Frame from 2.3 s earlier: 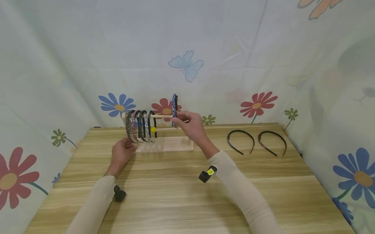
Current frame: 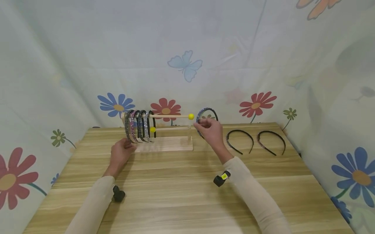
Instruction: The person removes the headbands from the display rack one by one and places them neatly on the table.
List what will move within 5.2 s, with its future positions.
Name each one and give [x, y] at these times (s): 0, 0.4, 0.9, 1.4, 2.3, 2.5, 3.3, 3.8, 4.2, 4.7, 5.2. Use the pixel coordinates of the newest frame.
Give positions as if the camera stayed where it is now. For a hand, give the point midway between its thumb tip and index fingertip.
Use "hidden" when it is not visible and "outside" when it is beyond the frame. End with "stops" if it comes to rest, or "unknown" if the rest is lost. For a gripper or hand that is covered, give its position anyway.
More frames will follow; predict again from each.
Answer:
blue rhinestone headband: [206, 120] [208, 126] [209, 131] [209, 134] [208, 137] [208, 138] stops
right hand: [192, 124] [193, 127] [193, 130] [193, 133] [192, 134] [192, 134] [192, 136] [193, 137] [195, 132] [195, 128] [187, 127]

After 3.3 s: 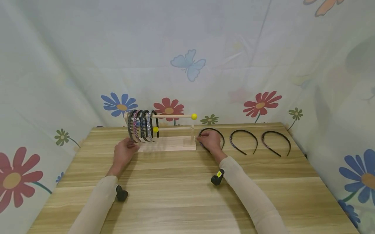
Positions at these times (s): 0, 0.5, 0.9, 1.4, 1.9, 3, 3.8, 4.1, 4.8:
right hand: [195, 136] [196, 137] [198, 132] [198, 128] [190, 127] [159, 126] [148, 129] stops

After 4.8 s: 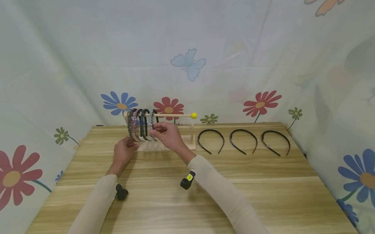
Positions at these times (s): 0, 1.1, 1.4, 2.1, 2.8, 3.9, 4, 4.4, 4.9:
silver rhinestone headband: [154, 122] [163, 112] [166, 111] [179, 108] [195, 107] [229, 111] [232, 113] [245, 120] [261, 129]
right hand: [149, 129] [159, 122] [163, 120] [174, 117] [188, 115] [219, 117] [221, 118] [232, 123] [246, 130]

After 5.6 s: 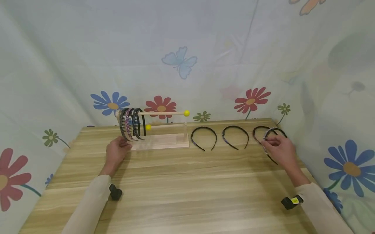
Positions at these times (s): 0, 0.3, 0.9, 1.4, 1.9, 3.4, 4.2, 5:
silver rhinestone headband: [275, 143] [281, 152] [284, 163] [285, 166] stops
right hand: [259, 141] [262, 146] [263, 155] [263, 159] [264, 159] [239, 141] [198, 125] [160, 123]

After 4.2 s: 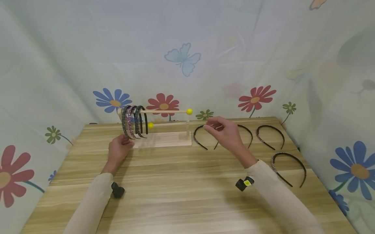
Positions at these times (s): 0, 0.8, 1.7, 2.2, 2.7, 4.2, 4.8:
dark green toothed headband: [141, 121] [141, 121] [141, 121] [141, 121] [141, 120] [152, 110] [160, 106]
right hand: [201, 124] [162, 122] [137, 123] [135, 125] [135, 125] [148, 116] [156, 112]

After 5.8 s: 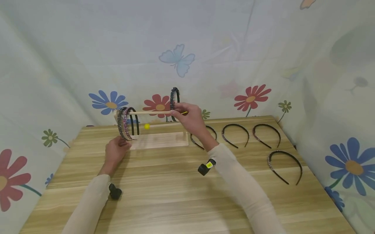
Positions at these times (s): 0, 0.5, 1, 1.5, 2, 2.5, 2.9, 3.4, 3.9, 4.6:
dark green toothed headband: [175, 103] [184, 103] [197, 105] [212, 110] [225, 117] [233, 130] [239, 139] [243, 149] [246, 157] [249, 162]
right hand: [169, 109] [177, 110] [186, 113] [199, 116] [210, 120] [217, 128] [221, 135] [223, 144] [227, 152] [229, 156]

